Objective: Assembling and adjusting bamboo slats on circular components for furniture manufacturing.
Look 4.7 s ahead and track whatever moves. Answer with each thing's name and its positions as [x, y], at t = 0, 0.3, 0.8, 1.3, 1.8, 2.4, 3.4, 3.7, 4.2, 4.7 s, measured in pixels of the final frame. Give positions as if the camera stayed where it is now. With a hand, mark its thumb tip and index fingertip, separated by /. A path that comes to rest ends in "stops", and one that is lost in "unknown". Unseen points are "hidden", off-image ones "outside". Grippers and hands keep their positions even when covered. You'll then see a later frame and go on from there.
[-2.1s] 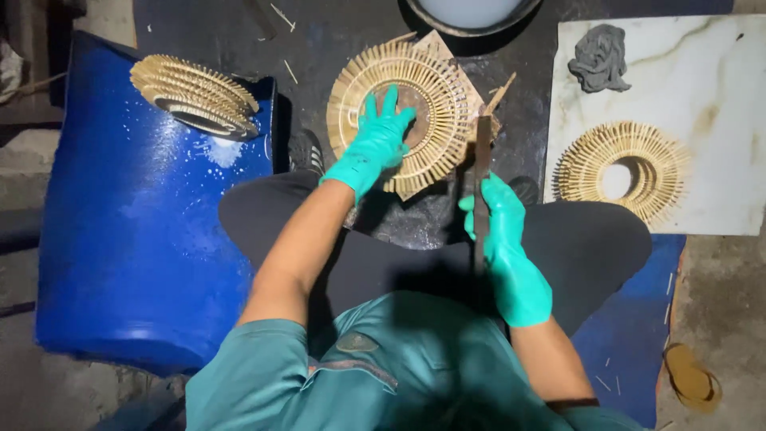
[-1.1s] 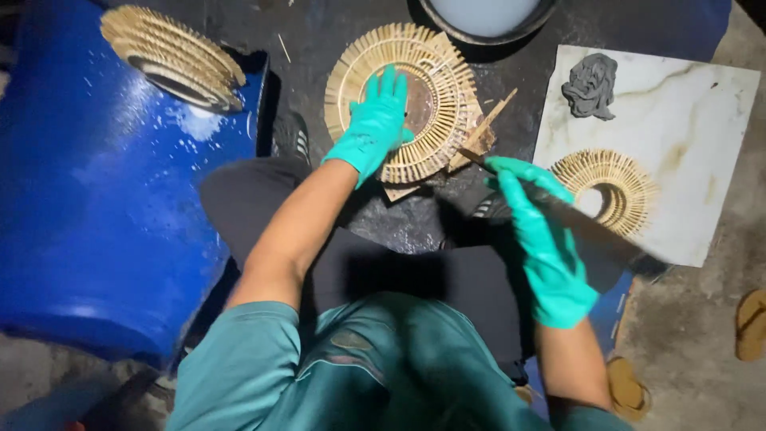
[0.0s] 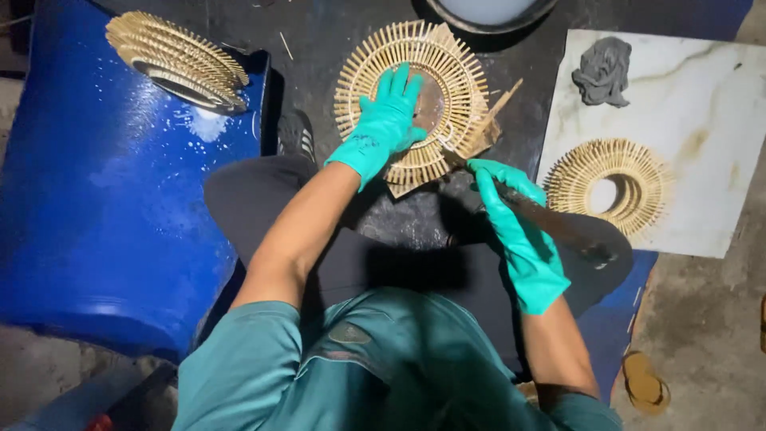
spoked bamboo ring: [410, 102] [412, 112] [410, 105] [411, 105] [411, 108] [425, 124] [416, 126] [418, 111] [420, 55] [405, 116]
round wooden disc: [414, 103] [416, 114] [407, 108] [408, 107] [409, 111] [426, 134] [422, 141] [410, 121] stops
long dark knife: [529, 207] [530, 222] [504, 193] [499, 211] [505, 213] hidden hidden [472, 185] stops
left hand: [420, 142]/[425, 95] [409, 142]/[424, 88] [421, 137]/[404, 80] [408, 142]/[402, 83] [398, 139]/[402, 91] [368, 118]/[368, 110] [391, 126]/[388, 90] [414, 203]/[432, 165] [339, 80]/[339, 41] [341, 129]/[335, 115]
right hand: [480, 177]/[475, 163] [479, 188]/[477, 176] [514, 167]/[501, 169] [500, 182]/[489, 162] [514, 172]/[521, 153] [491, 147]/[506, 110] [449, 84]/[467, 98] [523, 54]/[537, 65] [534, 69]/[542, 42] [454, 104]/[465, 105]

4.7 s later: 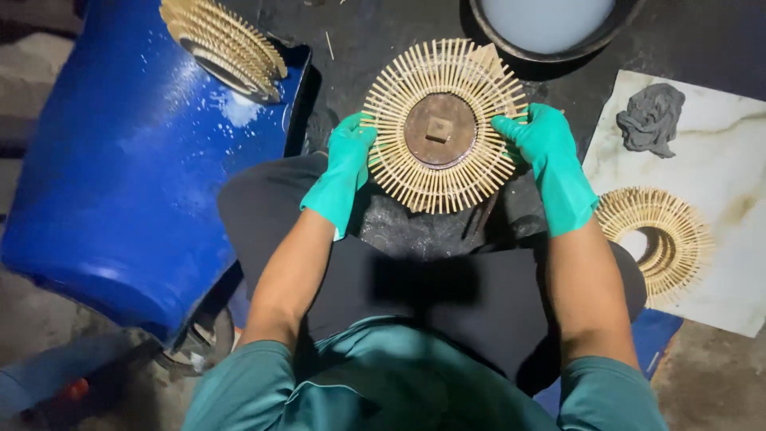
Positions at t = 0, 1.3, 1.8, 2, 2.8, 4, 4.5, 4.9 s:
spoked bamboo ring: [442, 126] [435, 133] [440, 97] [434, 124] [452, 130] [456, 144] [455, 162] [464, 160]
round wooden disc: [439, 129] [427, 135] [443, 117] [430, 129] [446, 140] [447, 153] [451, 176] [462, 172]
left hand: [373, 129]/[369, 113] [433, 152]/[437, 123] [339, 63]/[394, 67] [316, 80]/[365, 89] [446, 170]/[454, 109] [453, 156]/[445, 103] [464, 98]/[463, 97] [464, 99]/[460, 88]
right hand: [496, 121]/[507, 123] [551, 101]/[558, 120] [552, 99]/[519, 108] [530, 106]/[513, 124] [505, 173]/[562, 169] [513, 129]/[531, 146] [476, 104]/[493, 106] [495, 92]/[520, 99]

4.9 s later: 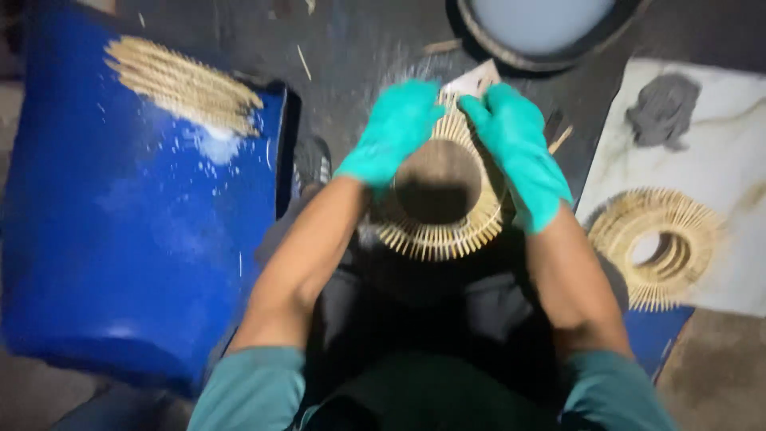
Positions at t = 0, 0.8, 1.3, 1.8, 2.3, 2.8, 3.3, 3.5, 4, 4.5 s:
left hand: [431, 113]/[426, 100] [436, 179]/[417, 104] [427, 185]/[402, 110] [426, 184]/[403, 114] [424, 186]/[399, 116] [428, 188]/[397, 107] [428, 189]/[399, 107] [432, 197]/[409, 114] [430, 200]/[420, 124] [437, 190]/[428, 106]
right hand: [464, 103]/[491, 108] [462, 115]/[493, 121] [472, 139]/[502, 142] [520, 109]/[527, 138] [518, 114]/[535, 133] [546, 130]/[561, 140] [478, 133]/[498, 139] [467, 134]/[489, 142] [478, 128]/[503, 124] [481, 125]/[508, 134]

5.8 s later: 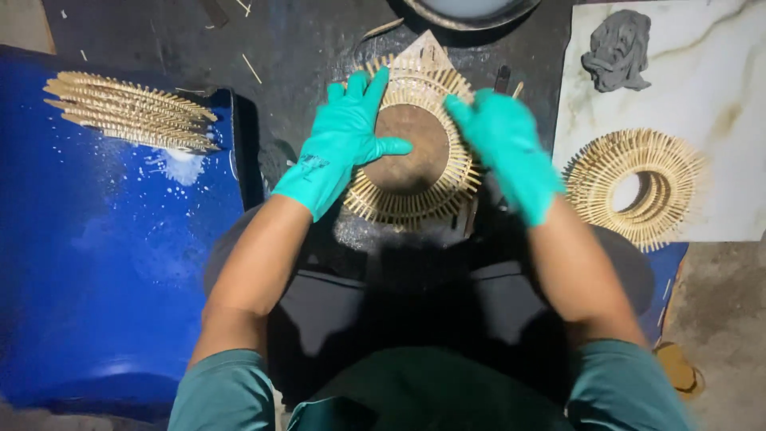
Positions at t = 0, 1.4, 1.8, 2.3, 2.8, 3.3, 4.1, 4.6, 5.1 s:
spoked bamboo ring: [407, 142] [407, 140] [399, 118] [391, 113] [391, 113] [391, 113] [392, 117] [390, 115] [388, 112]
round wooden disc: [405, 148] [405, 148] [393, 128] [367, 149] [367, 149] [367, 149] [395, 125] [394, 122] [389, 115]
long dark knife: [497, 96] [497, 96] [497, 96] [484, 136] [321, 376] [421, 286] [522, 127] [522, 115] [579, 248]
short flat bamboo stick: [517, 92] [517, 92] [517, 92] [517, 92] [423, 143] [462, 109] [481, 118] [486, 117] [517, 139]
left hand: [403, 151]/[383, 65] [399, 163]/[363, 78] [370, 134]/[333, 72] [227, 115]/[201, 102] [383, 120]/[392, 106] [427, 128]/[436, 107] [410, 167]/[400, 92] [408, 165]/[390, 90] [406, 158]/[393, 86]
right hand: [451, 99]/[475, 106] [448, 104]/[474, 108] [495, 88]/[513, 99] [479, 117]/[482, 122] [430, 204]/[421, 210] [456, 151]/[454, 136] [494, 126]/[515, 114] [495, 124]/[516, 114] [522, 155]/[515, 140]

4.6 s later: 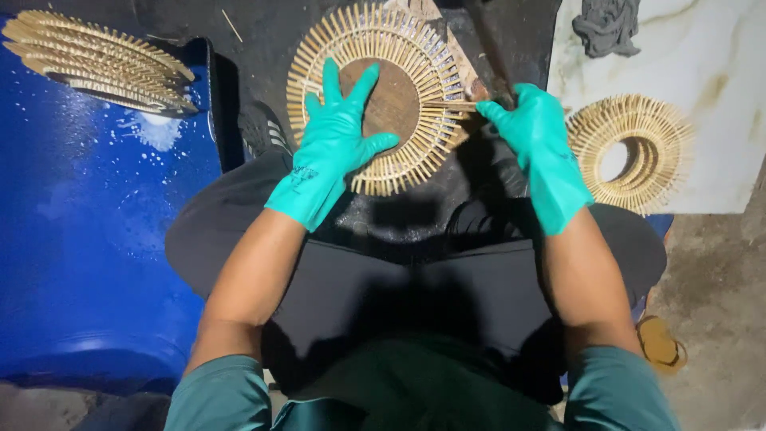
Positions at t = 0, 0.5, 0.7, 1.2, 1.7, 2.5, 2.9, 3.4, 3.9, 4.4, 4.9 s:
long dark knife: [503, 81] hidden hidden hidden hidden hidden hidden [534, 119] hidden [573, 135] [542, 199]
short flat bamboo stick: [473, 107] [504, 121] [472, 158] [461, 162] [451, 151] [452, 155] [502, 117] [475, 104] [481, 155] [485, 111] [473, 118]
left hand: [392, 148]/[375, 69] [391, 141]/[377, 66] [391, 145]/[381, 72] [383, 152]/[387, 78] [384, 145]/[374, 74] [387, 146]/[386, 81] [396, 143]/[382, 72] [390, 159]/[394, 85] [388, 154]/[396, 86] [392, 155]/[381, 75] [399, 147]/[380, 68]
right hand: [480, 109]/[502, 101] [505, 132]/[498, 117] [478, 172]/[475, 151] [466, 175]/[462, 155] [469, 173]/[465, 151] [471, 173]/[469, 153] [522, 139]/[528, 124] [486, 108]/[510, 96] [498, 153]/[498, 162] [500, 115]/[522, 113] [486, 126]/[495, 127]

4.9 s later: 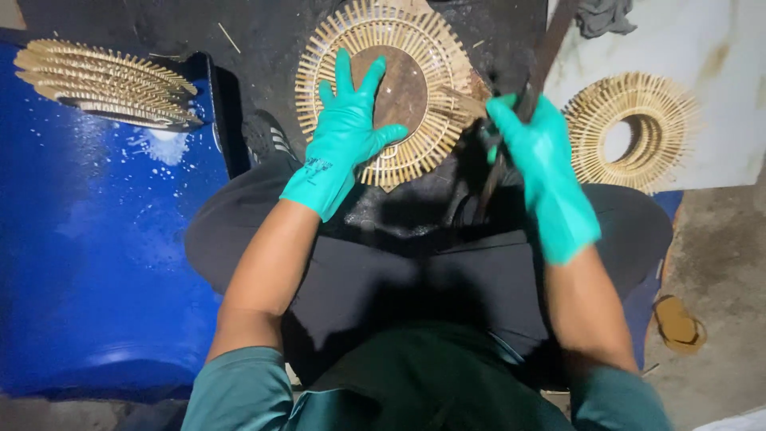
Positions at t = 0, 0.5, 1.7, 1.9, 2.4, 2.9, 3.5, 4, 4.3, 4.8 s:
long dark knife: [527, 102] [473, 230] [516, 104] [518, 122] [478, 215] [557, 87] [509, 90] [506, 83] [503, 83] [519, 87]
short flat bamboo stick: [476, 105] [459, 183] [477, 112] [478, 119] [472, 189] [502, 107] [478, 99] [487, 100] [496, 91] [482, 77]
left hand: [403, 137]/[380, 59] [406, 130]/[378, 56] [404, 145]/[387, 67] [402, 144]/[384, 67] [403, 146]/[388, 70] [397, 144]/[384, 77] [395, 153]/[388, 81] [400, 151]/[384, 77] [404, 145]/[376, 71] [399, 142]/[379, 70]
right hand: [489, 108]/[498, 109] [463, 192]/[443, 203] [486, 110]/[521, 97] [495, 114]/[507, 110] [472, 191]/[451, 186] [515, 105]/[534, 102] [484, 92]/[516, 87] [476, 93]/[506, 85] [480, 85]/[517, 62] [496, 72]/[520, 63]

